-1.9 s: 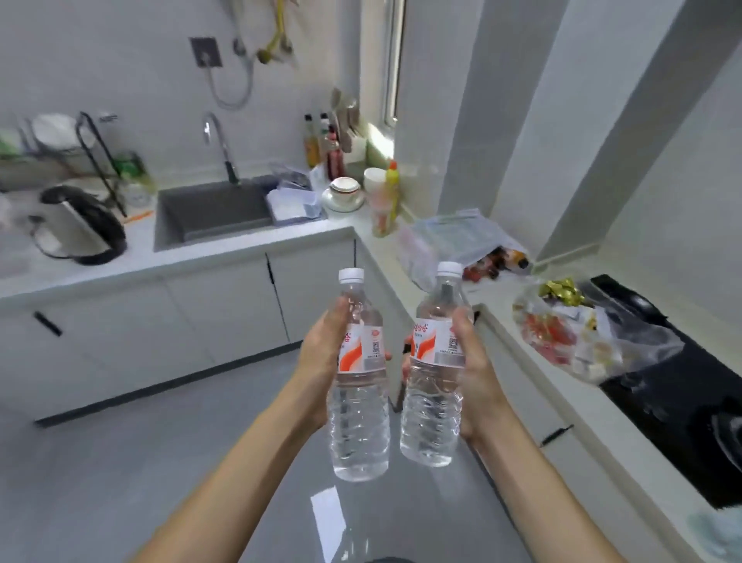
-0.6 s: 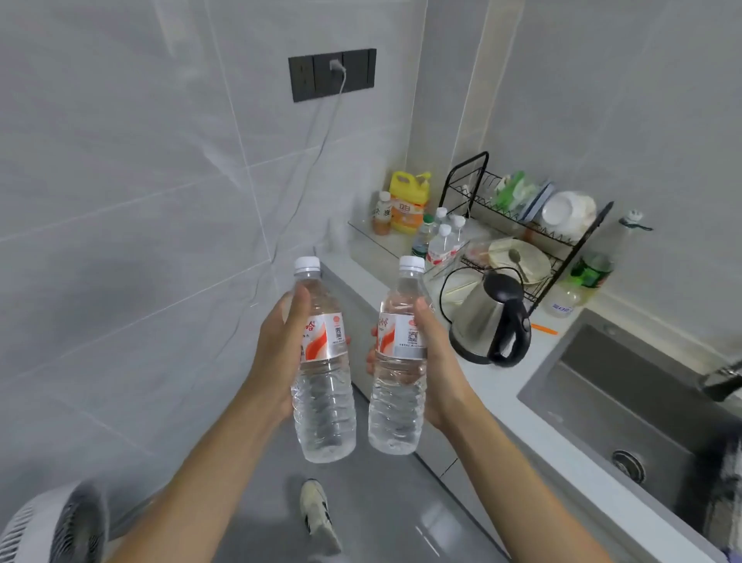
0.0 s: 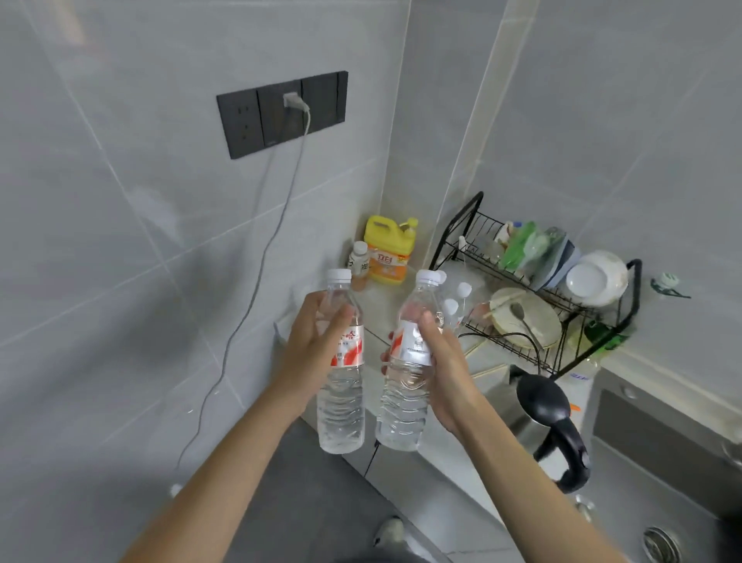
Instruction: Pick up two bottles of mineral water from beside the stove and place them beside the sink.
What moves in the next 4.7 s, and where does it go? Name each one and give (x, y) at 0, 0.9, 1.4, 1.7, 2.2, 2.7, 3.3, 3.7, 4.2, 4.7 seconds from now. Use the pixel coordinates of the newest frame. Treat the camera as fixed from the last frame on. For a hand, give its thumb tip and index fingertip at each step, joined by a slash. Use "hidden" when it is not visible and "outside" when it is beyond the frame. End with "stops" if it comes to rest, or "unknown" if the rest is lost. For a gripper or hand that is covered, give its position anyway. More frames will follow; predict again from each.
white-capped water bottle with red label: (340, 366) (375, 253) (387, 254) (388, 252) (393, 255) (393, 257) (393, 256) (393, 258) (385, 256) (384, 255)
white-capped water bottle with red label: (409, 363) (400, 252) (403, 255) (404, 255) (410, 261) (410, 261) (410, 260) (410, 263) (404, 259) (404, 258)
left hand: (353, 305)/(347, 300) (388, 263)/(381, 247) (390, 271)/(394, 257) (391, 259)/(400, 250) (392, 256)/(402, 252) (393, 264)/(401, 257) (394, 263)/(402, 257) (395, 265)/(403, 255) (379, 254)/(388, 251) (385, 253)/(388, 250)
right hand: (415, 315)/(401, 319) (388, 263)/(406, 249) (403, 272)/(413, 257) (415, 270)/(407, 259) (411, 264)/(422, 260) (411, 268)/(420, 258) (410, 268)/(420, 258) (412, 271)/(419, 260) (405, 266)/(417, 258) (407, 265)/(412, 257)

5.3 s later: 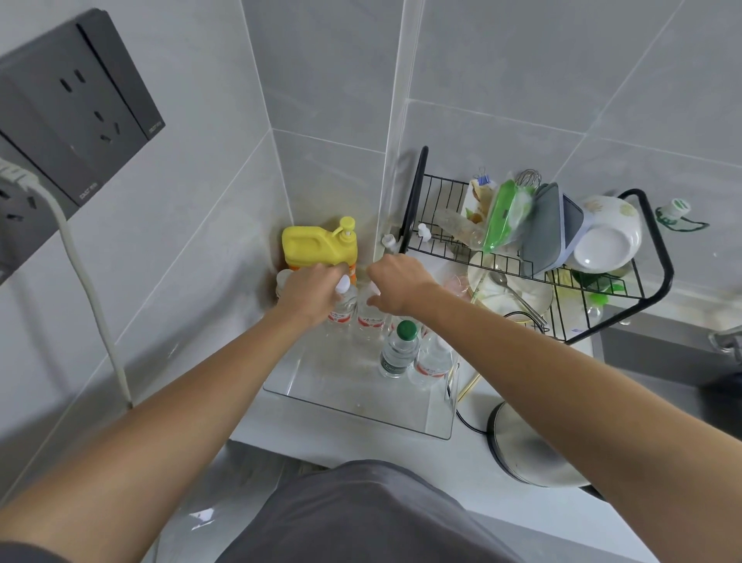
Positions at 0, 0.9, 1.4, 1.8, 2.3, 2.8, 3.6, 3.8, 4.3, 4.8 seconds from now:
left hand: (335, 285)/(338, 279) (342, 293)/(351, 269) (448, 308)/(443, 259) (690, 499)/(722, 438) unknown
right hand: (369, 297)/(377, 279) (372, 298)/(381, 275) (475, 329)/(492, 295) outside unknown

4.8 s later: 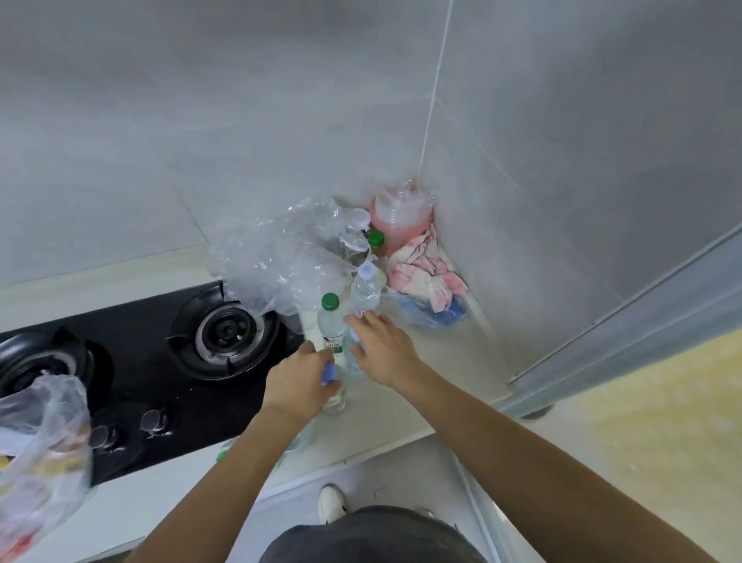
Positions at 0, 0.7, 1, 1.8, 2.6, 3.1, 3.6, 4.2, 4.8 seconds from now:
blue-capped water bottle with white label: (333, 389) (334, 370) (345, 343) outside hidden hidden hidden hidden hidden
light-blue water bottle with blue lettering: (355, 353) (378, 343) (399, 322) outside hidden hidden hidden hidden hidden
left hand: (337, 381)/(329, 366) (341, 353)/(325, 345) (358, 315)/(333, 309) outside unknown
right hand: (356, 345)/(350, 319) (369, 322)/(384, 317) (395, 301)/(410, 299) outside unknown

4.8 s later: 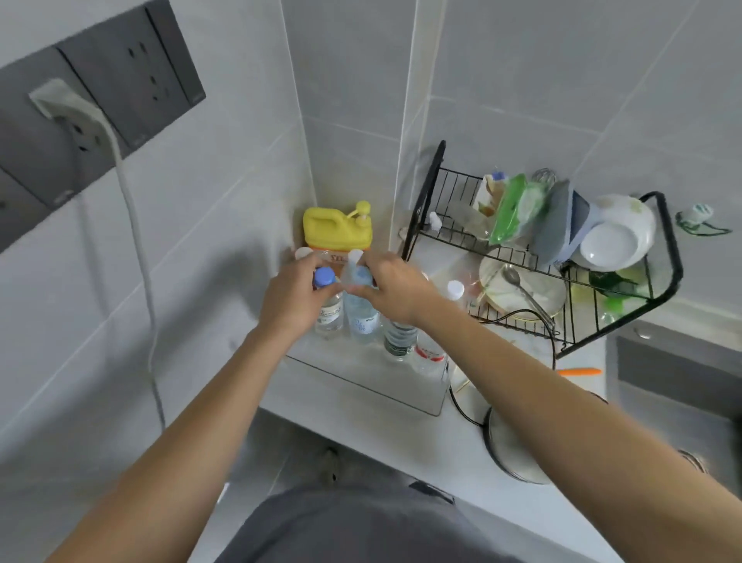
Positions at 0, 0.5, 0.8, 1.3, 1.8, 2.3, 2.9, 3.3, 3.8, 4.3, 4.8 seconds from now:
blue-capped water bottle with white label: (328, 305) (344, 310) (339, 311) (343, 310) (343, 309) (342, 309) stops
light-blue water bottle with blue lettering: (362, 308) (370, 322) (367, 321) (369, 321) (369, 319) (368, 318) (369, 312) stops
left hand: (343, 285)/(326, 277) (352, 299)/(338, 293) (346, 298)/(340, 284) (342, 298)/(344, 283) (337, 298)/(341, 287) (338, 299)/(344, 285) (524, 308)/(536, 260) outside unknown
right hand: (350, 287)/(367, 274) (366, 305)/(379, 292) (365, 304)/(375, 290) (372, 304)/(377, 288) (369, 304)/(378, 289) (365, 304)/(381, 289) (559, 323)/(597, 301) outside unknown

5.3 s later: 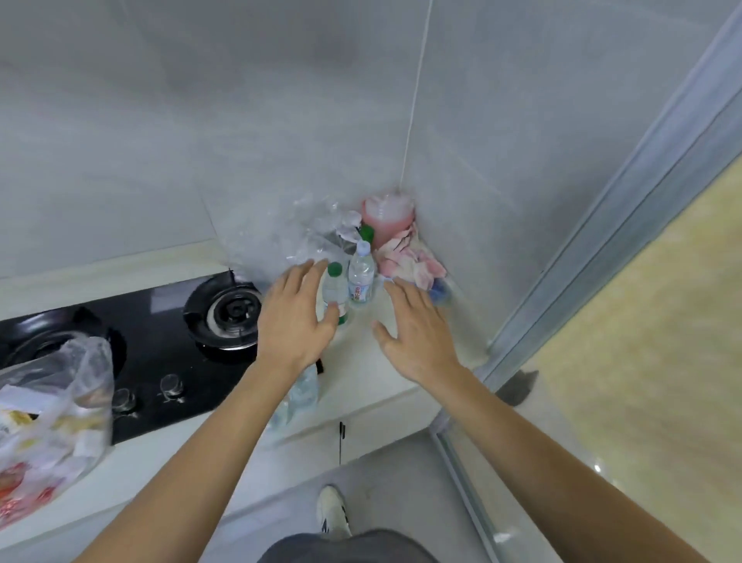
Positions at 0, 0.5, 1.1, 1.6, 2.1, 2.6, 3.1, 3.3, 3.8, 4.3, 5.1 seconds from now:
green-capped water bottle with green label: (335, 293) (340, 290) (339, 280) (169, 302) hidden hidden hidden hidden hidden hidden hidden
pale-capped water bottle with blue and red label: (362, 274) (360, 272) (352, 262) (204, 236) hidden hidden hidden hidden hidden hidden hidden
left hand: (329, 305)/(321, 265) (345, 274)/(340, 259) (336, 258)/(324, 261) (136, 260)/(110, 276) unknown
right hand: (377, 325)/(388, 286) (370, 256)/(364, 233) (339, 232)/(352, 225) (163, 202)/(178, 189) unknown

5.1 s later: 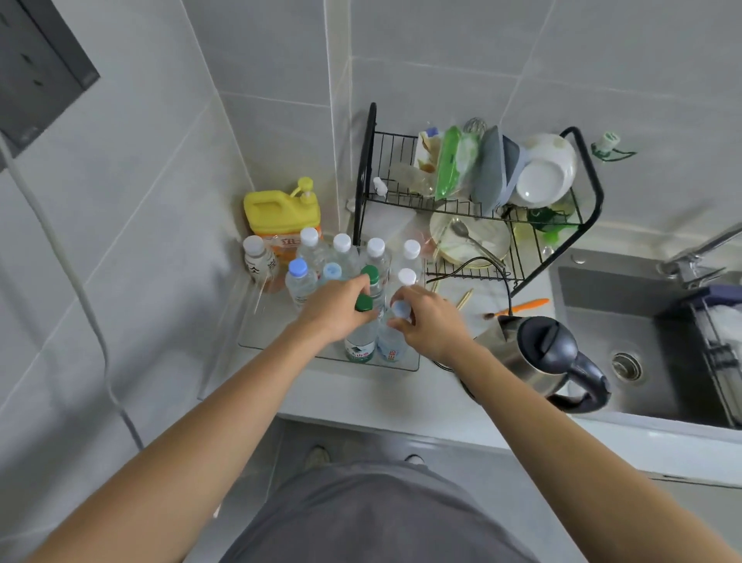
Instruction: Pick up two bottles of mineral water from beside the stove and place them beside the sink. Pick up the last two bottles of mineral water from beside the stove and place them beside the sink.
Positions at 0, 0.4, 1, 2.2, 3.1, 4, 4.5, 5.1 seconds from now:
green-capped water bottle with green label: (362, 331) (365, 331) (364, 330) (354, 330) (491, 393) hidden hidden hidden
pale-capped water bottle with blue and red label: (394, 332) (399, 333) (395, 331) (384, 332) (515, 394) hidden hidden hidden
left hand: (376, 311)/(361, 298) (370, 326)/(367, 310) (374, 323)/(365, 301) (370, 320)/(361, 308) outside unknown
right hand: (390, 320)/(397, 306) (401, 327)/(405, 308) (399, 326)/(396, 307) (392, 322)/(403, 307) outside unknown

